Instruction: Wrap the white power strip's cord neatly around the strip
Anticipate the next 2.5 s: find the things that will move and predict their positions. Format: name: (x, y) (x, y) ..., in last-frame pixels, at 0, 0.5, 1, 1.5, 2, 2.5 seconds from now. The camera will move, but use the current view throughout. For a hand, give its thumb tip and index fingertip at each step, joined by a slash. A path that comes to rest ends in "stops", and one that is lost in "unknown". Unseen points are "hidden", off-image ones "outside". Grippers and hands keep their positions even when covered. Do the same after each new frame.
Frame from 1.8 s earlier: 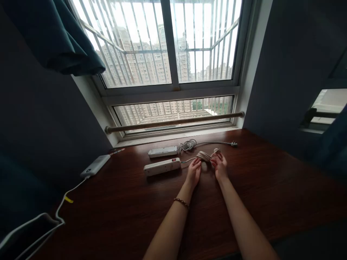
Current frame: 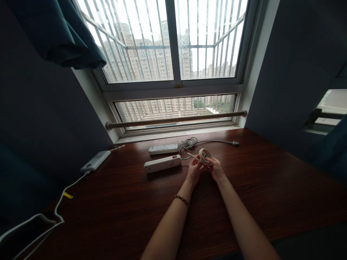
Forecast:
right hand: (206, 158)/(206, 158) (207, 156)/(206, 157) (210, 153)/(208, 158) (213, 154)/(210, 155) (213, 154)/(208, 157) (209, 157)/(212, 155)

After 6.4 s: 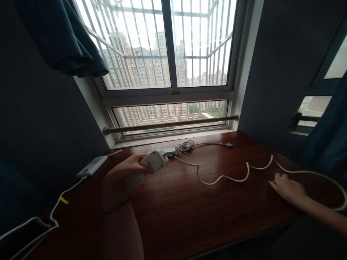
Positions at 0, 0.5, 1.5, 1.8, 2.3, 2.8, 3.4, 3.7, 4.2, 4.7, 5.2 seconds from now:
white power strip with red switch and cord: (149, 166) (155, 158) (167, 168) (154, 162) (149, 144) (173, 137) (174, 141) (168, 144) (155, 142) (158, 132) (168, 142)
right hand: (273, 180)/(279, 182) (263, 170)/(264, 168) (190, 142)/(189, 147) (195, 136)/(192, 136) (187, 143)/(189, 127) (199, 129)/(208, 141) (191, 134)/(197, 144) (191, 143)/(191, 141) (196, 155)/(199, 157) (188, 157)/(195, 160) (185, 158)/(188, 162)

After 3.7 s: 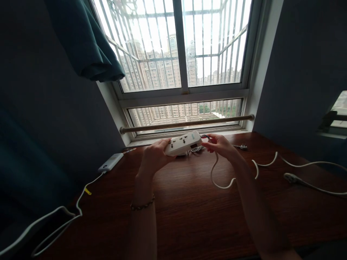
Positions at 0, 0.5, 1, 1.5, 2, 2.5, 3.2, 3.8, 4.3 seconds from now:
white power strip with red switch and cord: (179, 144) (166, 142) (169, 132) (179, 142) (204, 159) (200, 146) (188, 147) (210, 180) (201, 141)
left hand: (175, 154)/(172, 138) (166, 152)/(164, 145) (176, 141)/(165, 140) (174, 151)/(172, 138) (191, 161)/(198, 148) (196, 158)/(194, 134) (187, 157)/(182, 140) (190, 188)/(206, 170) (203, 156)/(195, 141)
right hand: (202, 145)/(202, 142) (206, 157)/(210, 159) (199, 158)/(206, 162) (196, 160)/(199, 164) (208, 139)/(208, 141) (205, 142)/(204, 145) (202, 152)/(206, 155) (207, 166)/(204, 163) unknown

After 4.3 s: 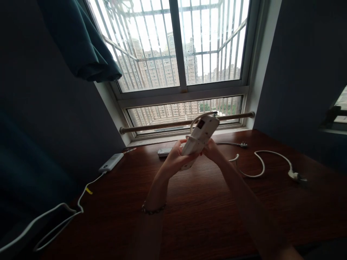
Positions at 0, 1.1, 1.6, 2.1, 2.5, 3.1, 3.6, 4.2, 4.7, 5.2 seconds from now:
white power strip with red switch and cord: (197, 140) (190, 160) (215, 189) (191, 139) (179, 141) (197, 174) (215, 192) (200, 145) (187, 141) (188, 142)
left hand: (199, 155)/(192, 140) (187, 171)/(189, 168) (192, 190)/(195, 189) (191, 155)/(190, 150) (181, 148)/(170, 143) (192, 181)/(198, 167) (193, 206)/(200, 188) (201, 159)/(199, 150) (192, 147)/(190, 147) (191, 150)/(181, 145)

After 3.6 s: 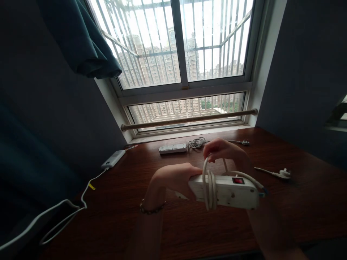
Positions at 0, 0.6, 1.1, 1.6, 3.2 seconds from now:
white power strip with red switch and cord: (217, 190) (201, 143) (189, 138) (189, 139) (178, 130)
left hand: (194, 203)/(201, 185) (202, 156)/(200, 148) (193, 144)/(192, 144) (192, 147)/(182, 142) unknown
right hand: (209, 162)/(209, 160) (197, 143)/(197, 146) (199, 148)/(196, 152) (216, 156)/(214, 158) (191, 150)/(189, 141)

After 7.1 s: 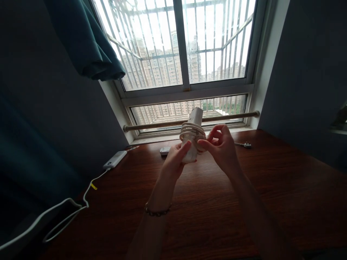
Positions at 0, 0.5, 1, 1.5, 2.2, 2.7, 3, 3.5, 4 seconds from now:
white power strip with red switch and cord: (192, 134) (197, 133) (187, 132) (183, 130) (183, 133) (183, 131) (183, 127) (179, 126) (184, 122)
left hand: (192, 140)/(197, 145) (198, 148)/(196, 144) (188, 139)/(191, 141) (190, 138)/(182, 141) (182, 136)/(186, 141) (191, 142)/(187, 139) (192, 143)/(183, 135) (191, 152)/(175, 138) (198, 152)/(178, 136)
right hand: (198, 141)/(212, 134) (210, 151)/(214, 137) (206, 133)/(212, 124) (201, 140)/(199, 122) (198, 143)/(195, 127) (194, 143)/(194, 128) (196, 142)/(201, 131) (193, 147)/(198, 133) (200, 147)/(205, 133)

